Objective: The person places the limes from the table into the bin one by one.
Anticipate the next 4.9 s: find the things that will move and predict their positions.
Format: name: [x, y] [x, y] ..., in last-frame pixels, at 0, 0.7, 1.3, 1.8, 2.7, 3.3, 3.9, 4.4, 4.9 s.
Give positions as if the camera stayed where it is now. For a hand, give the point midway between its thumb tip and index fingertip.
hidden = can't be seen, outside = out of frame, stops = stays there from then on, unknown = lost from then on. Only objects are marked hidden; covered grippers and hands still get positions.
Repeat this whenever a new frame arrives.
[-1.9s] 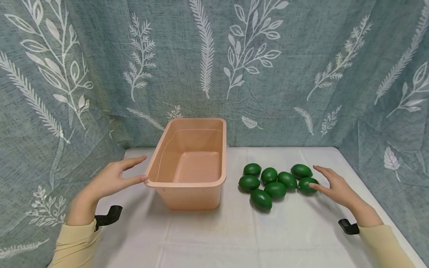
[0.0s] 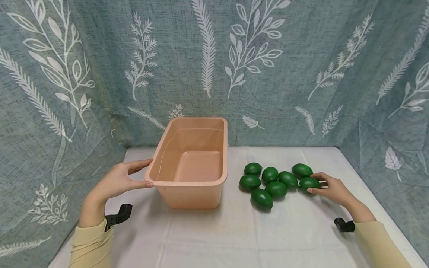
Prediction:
green lime: [309, 185] [306, 173] [287, 161] [272, 151] [236, 141] [208, 138] [188, 167] hidden hidden
right hand: [297, 181] [295, 169] [276, 158] [262, 149] [227, 138] [199, 135] [189, 135] [213, 138] [240, 143]

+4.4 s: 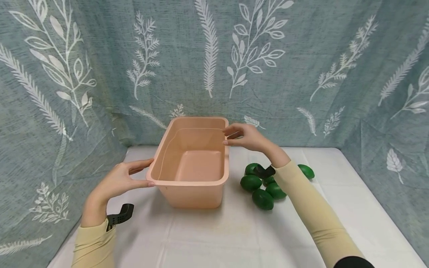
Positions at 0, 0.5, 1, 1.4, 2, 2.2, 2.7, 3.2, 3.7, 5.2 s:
green lime: [306, 172] [306, 172] [306, 172] [306, 172] [306, 172] [306, 172] [304, 172] [305, 168] [298, 160] [246, 137]
right hand: [214, 138] [241, 143] [266, 150] [282, 156] [291, 164] [291, 165] [288, 168] [289, 165] [283, 157] [232, 136]

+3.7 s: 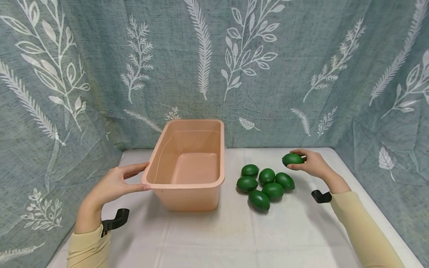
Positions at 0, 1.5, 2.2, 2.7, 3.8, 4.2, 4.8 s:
green lime: [292, 161] [240, 138] [210, 137] [190, 162] hidden hidden hidden
right hand: [278, 158] [227, 138] [197, 136] [184, 137] [234, 151] [252, 160] [269, 167]

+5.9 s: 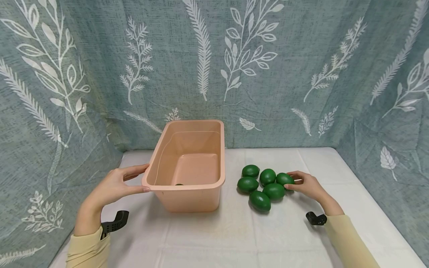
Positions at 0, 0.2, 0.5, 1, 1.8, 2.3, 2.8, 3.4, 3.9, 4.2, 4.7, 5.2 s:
green lime: [285, 181] [285, 181] [286, 180] [285, 169] [264, 152] [246, 144] [229, 139] [209, 138] [194, 142] [183, 155] stops
right hand: [275, 177] [275, 177] [276, 176] [275, 167] [254, 150] [237, 143] [220, 138] [199, 137] [186, 140] [192, 139] [214, 143] [235, 151]

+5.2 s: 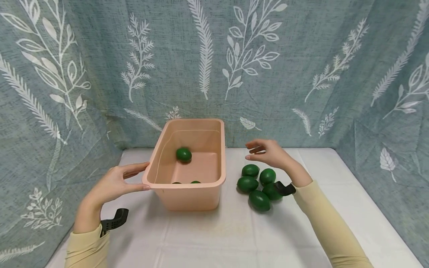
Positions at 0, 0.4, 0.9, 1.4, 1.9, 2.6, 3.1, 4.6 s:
green lime: [271, 192] [271, 192] [271, 192] [271, 192] [274, 192] [277, 183] [268, 167] [216, 138]
right hand: [236, 151] [249, 162] [260, 174] [264, 185] [263, 187] [266, 179] [258, 164] [207, 137]

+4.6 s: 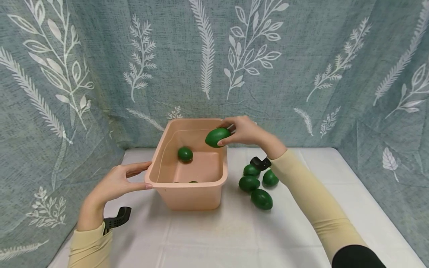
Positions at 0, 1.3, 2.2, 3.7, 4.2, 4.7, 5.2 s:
green lime: [218, 138] [187, 162] stops
green lime: [270, 178] [270, 178] [270, 178] [272, 179] [273, 179] [275, 173] [271, 163]
right hand: [209, 136] [215, 142] [249, 155] [261, 176] [261, 177] [264, 171] [260, 162]

